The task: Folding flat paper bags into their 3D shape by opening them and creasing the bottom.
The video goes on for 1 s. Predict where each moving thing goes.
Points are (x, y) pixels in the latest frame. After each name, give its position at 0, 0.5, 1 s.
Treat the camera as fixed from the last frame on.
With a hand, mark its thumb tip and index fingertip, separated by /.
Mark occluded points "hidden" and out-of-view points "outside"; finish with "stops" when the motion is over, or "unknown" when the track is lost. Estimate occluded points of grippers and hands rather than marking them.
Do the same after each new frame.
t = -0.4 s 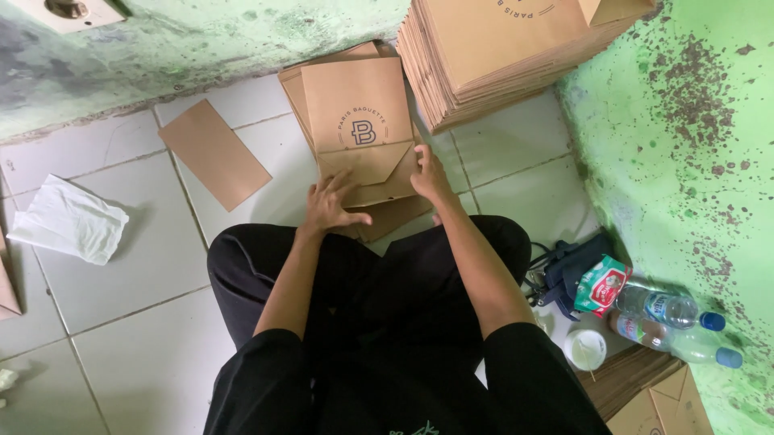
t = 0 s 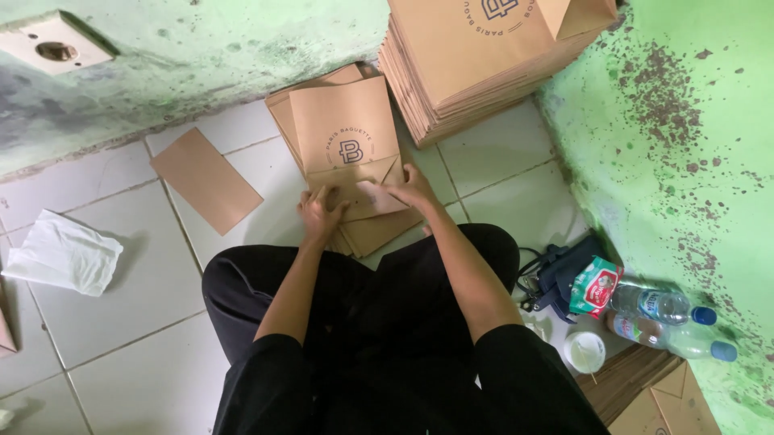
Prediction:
brown Paris Baguette paper bag: (348, 149) (349, 146) (391, 182)
left hand: (352, 202)/(336, 187) (363, 205)/(315, 181) (391, 249)/(334, 200)
right hand: (384, 193)/(402, 169) (386, 197)/(402, 154) (425, 250)/(463, 164)

